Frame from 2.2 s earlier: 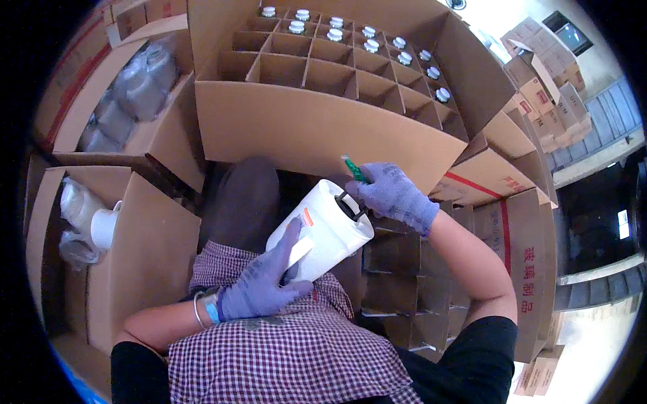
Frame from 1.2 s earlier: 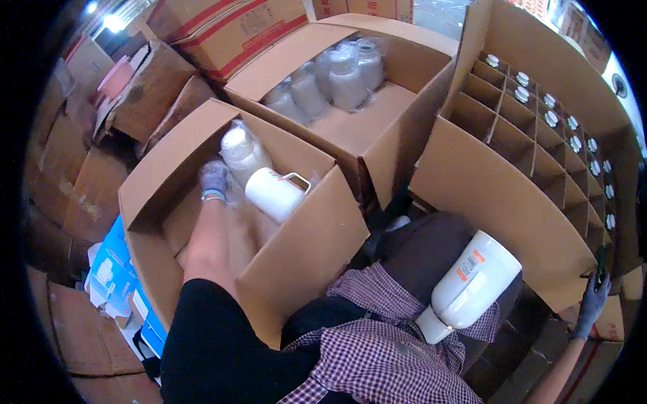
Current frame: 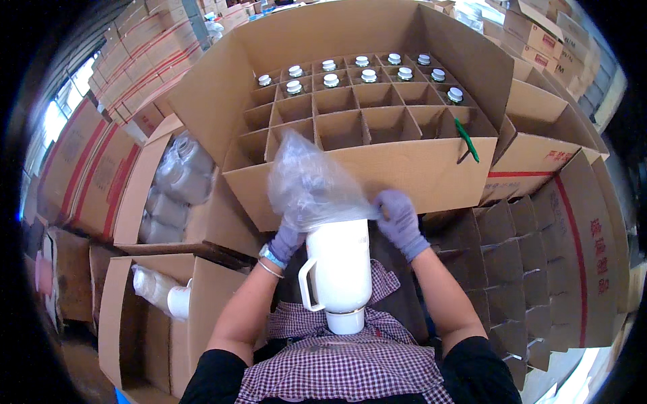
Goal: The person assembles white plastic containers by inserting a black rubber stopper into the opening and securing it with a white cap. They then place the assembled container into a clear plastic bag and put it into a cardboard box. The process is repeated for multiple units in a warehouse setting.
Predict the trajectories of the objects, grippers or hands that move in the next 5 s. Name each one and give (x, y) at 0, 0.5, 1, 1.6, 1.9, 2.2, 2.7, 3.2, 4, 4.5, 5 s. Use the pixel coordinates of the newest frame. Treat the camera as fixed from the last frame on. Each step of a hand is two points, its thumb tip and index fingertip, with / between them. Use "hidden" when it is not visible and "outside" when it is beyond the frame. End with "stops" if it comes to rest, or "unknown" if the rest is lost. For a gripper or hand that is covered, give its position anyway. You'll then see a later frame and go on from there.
white thermos jug with handle: (340, 268) (329, 281) (363, 259) (562, 291) (531, 298) hidden hidden hidden hidden hidden hidden
white thermos jug with handle: (180, 302) (180, 302) (180, 302) (180, 302) (180, 302) (180, 302) (202, 297) (133, 269) (217, 202) (247, 240) (317, 217)
clear plastic bag: (313, 187) (322, 264) (363, 234) (549, 289) (525, 292) hidden hidden hidden hidden hidden hidden
white cup-shaped cap: hidden hidden hidden hidden hidden hidden hidden (167, 257) (366, 101) stops
white round base with black plug: hidden hidden hidden hidden hidden hidden (182, 298) (100, 290) (193, 253) (187, 247) (240, 198)
left hand: (305, 206)/(311, 192) (305, 320)/(297, 299) (321, 249)/(323, 228) (423, 370)/(445, 356) (283, 275)/(293, 254) (157, 254)/(156, 243) (188, 300)/(184, 301) (131, 304)/(109, 301) (186, 249)/(177, 232) (207, 263)/(191, 246) (227, 215)/(247, 196)
right hand: (379, 211)/(380, 203) (377, 328)/(371, 322) (362, 336)/(375, 299) (544, 326)/(564, 326) (531, 296)/(543, 300) (545, 267)/(552, 264) (474, 219)/(480, 209) (358, 241)/(352, 223) (359, 110)/(364, 81) (312, 251)/(281, 213) (382, 267)/(399, 216)

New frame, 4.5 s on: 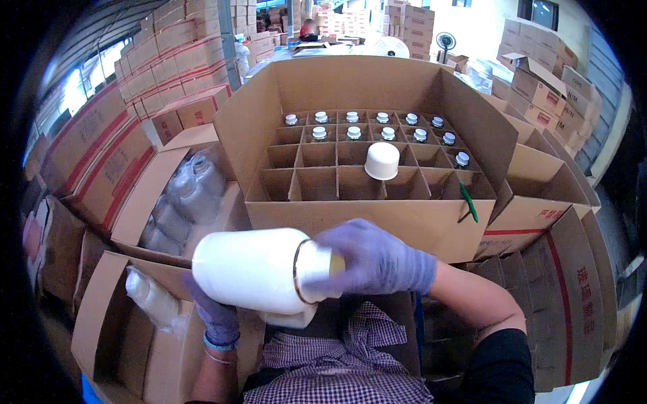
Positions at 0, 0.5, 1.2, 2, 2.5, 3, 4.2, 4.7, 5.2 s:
white thermos jug with handle: (263, 270) (339, 260) (403, 264) (407, 266) (394, 308) (383, 304) (339, 349) (330, 349) (290, 292)
white round base with black plug: (198, 265) (264, 230) (311, 167) stops
silver glass liner with white stopper: (291, 120) (291, 120) (291, 120) (290, 59) (332, 343) (339, 337) (365, 351) (353, 350) (305, 278)
left hand: (218, 284)/(202, 264) (253, 244)/(271, 229) (299, 111)/(286, 115) (286, 57)/(263, 36) (345, 347)/(339, 275) (338, 347)/(322, 335) (342, 350)/(345, 311) (333, 356)/(335, 314) (249, 307)/(269, 291)
right hand: (331, 288)/(310, 251) (387, 308)/(410, 265) (443, 291)/(467, 265) (463, 286)/(463, 257) (460, 281)/(448, 263) (422, 260)/(417, 258) (376, 392)/(400, 330) (356, 393)/(380, 330) (329, 261)/(322, 218)

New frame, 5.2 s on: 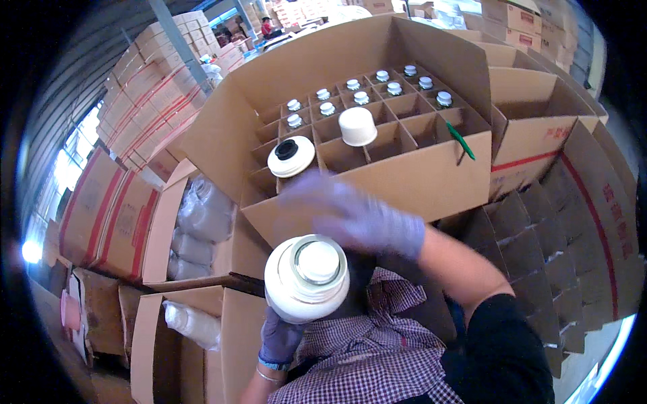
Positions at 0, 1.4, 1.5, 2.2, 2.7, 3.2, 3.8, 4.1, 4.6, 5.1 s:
white thermos jug with handle: (306, 280) (369, 283) (366, 282) (364, 286) (364, 286) (364, 286) (359, 277) (359, 292) (361, 280) (358, 322)
white cup-shaped cap: (357, 126) (367, 323) (364, 323) (370, 321) (370, 321) (370, 321) (369, 324) (373, 331) (371, 332) hidden
white round base with black plug: (291, 156) (299, 154) (297, 155) (302, 239) (319, 217) (333, 213) (351, 235) (347, 253) (344, 236) (357, 309)
silver glass liner with white stopper: (318, 262) (365, 255) (362, 258) hidden hidden hidden hidden hidden hidden hidden
left hand: (267, 303)/(286, 284) (374, 270)/(369, 244) (366, 265)/(359, 236) (265, 246)/(293, 207) (354, 263)/(349, 232) (356, 254)/(340, 214) (329, 245)/(343, 241) (336, 291)/(349, 265) (318, 252)/(317, 247) (334, 278)/(350, 269)
right hand: (315, 242)/(296, 201) (300, 154)/(286, 135) (300, 156)/(286, 138) (310, 243)/(301, 214) (314, 226)/(300, 197) (336, 230)/(318, 210) (370, 237)/(358, 236) (369, 250)/(357, 255) (365, 245)/(351, 230) (370, 348)/(321, 307)

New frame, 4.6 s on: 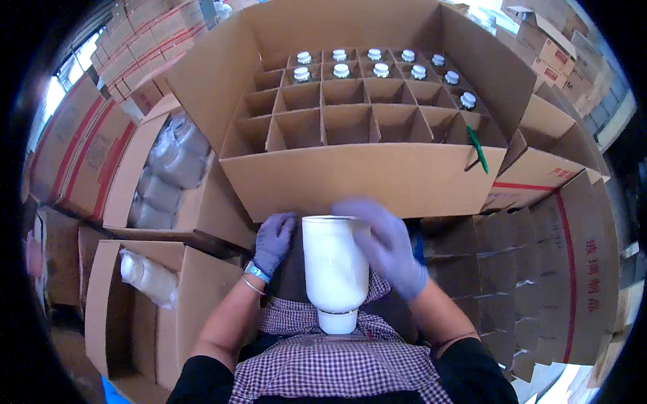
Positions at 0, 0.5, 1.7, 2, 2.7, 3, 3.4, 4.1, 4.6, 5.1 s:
white thermos jug with handle: (336, 265) (331, 315) (360, 315) (353, 312) (357, 308) (355, 314) (361, 298) (353, 261) (337, 268) (337, 268)
green-handled pronged wrench: (477, 149) (477, 149) (408, 324) (400, 330) (423, 306) (387, 310) (406, 308) (495, 126) (470, 144) (470, 144)
white round base with black plug: (334, 217) (337, 304) (364, 311) (374, 307) (382, 299) (375, 310) (387, 282) (356, 216) (337, 219) (337, 219)
left hand: (291, 223)/(291, 217) (311, 260)/(329, 253) (348, 289)/(361, 284) (338, 289)/(355, 280) (326, 313)/(349, 273) (324, 301)/(357, 280) (336, 303)/(351, 268) (338, 287)/(335, 252) (129, 272)/(128, 272) unknown
right hand: (357, 233)/(344, 213) (346, 351)/(298, 299) (411, 332)/(392, 338) (403, 331)/(395, 323) (425, 305)/(411, 301) (418, 331)/(392, 333) (412, 306)/(410, 300) (488, 130)/(490, 125) (485, 154)/(489, 141) (293, 294)/(273, 214)

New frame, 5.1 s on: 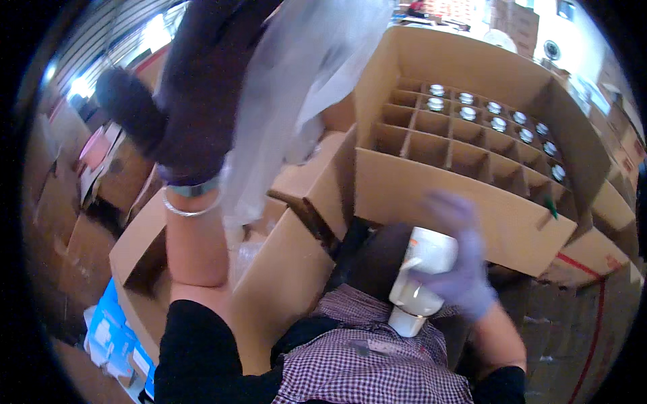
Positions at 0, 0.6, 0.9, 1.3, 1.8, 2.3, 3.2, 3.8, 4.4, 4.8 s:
white thermos jug with handle: (423, 275) (423, 275) (423, 275) (423, 275) (508, 281) (560, 347) hidden hidden hidden hidden
white thermos jug with handle: (223, 227) (235, 224) (235, 224) (235, 224) hidden hidden (230, 224) (394, 246) (423, 238) (357, 218)
clear plastic bag: (293, 86) (493, 149) (450, 169) (430, 216) (516, 258) (558, 345) hidden hidden hidden hidden
white cup-shaped cap: (406, 321) (406, 321) (406, 321) (406, 321) (484, 324) (553, 372) hidden hidden hidden hidden
white cup-shaped cap: (208, 206) (219, 205) (219, 205) (219, 205) hidden hidden (216, 204) (433, 276) (479, 285) (493, 168)
white round base with black plug: hidden hidden hidden hidden hidden hidden hidden hidden (392, 202) (325, 210)
left hand: (115, 84)/outside (458, 201)/(443, 149) (379, 162)/(393, 160) (389, 253)/(383, 252) (473, 294)/(474, 277) (442, 308)/(458, 297) (224, 210)/(204, 201) (405, 306)/(439, 252) (393, 251)/(378, 207) (316, 204)/(336, 195)
right hand: (405, 274)/(426, 203) (469, 182)/(473, 170) (475, 215)/(481, 209) (436, 304)/(438, 299) (463, 330)/(507, 323) (555, 357)/(562, 370) (547, 265)/(556, 254) (411, 287)/(448, 232) (488, 275)/(480, 258) (480, 190)/(506, 149)

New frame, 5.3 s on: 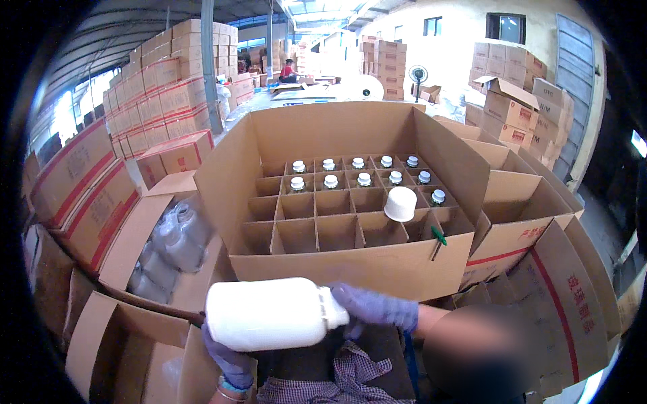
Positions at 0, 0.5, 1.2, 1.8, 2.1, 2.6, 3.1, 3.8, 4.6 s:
white thermos jug with handle: (273, 314) (310, 335) (406, 302) (417, 292) (424, 308) (349, 372) (360, 343) (292, 372) (276, 355)
white round base with black plug: (211, 315) (246, 326) (301, 231) stops
silver glass liner with white stopper: (298, 166) (298, 166) (298, 166) (292, 162) (277, 247) (311, 395) (313, 386) (317, 367) (278, 352)
left hand: (219, 334)/(214, 313) (237, 348)/(250, 324) (308, 207)/(295, 199) (288, 161)/(274, 143) (273, 258)/(243, 167) (293, 398)/(285, 362) (319, 359)/(306, 329) (273, 363)/(284, 343) (259, 367)/(260, 344)
right hand: (329, 312)/(323, 286) (362, 322)/(360, 296) (430, 345)/(459, 315) (461, 322)/(478, 291) (489, 312)/(484, 288) (375, 328)/(373, 315) (417, 303)/(406, 299) outside/(358, 348) (298, 362)/(275, 315)

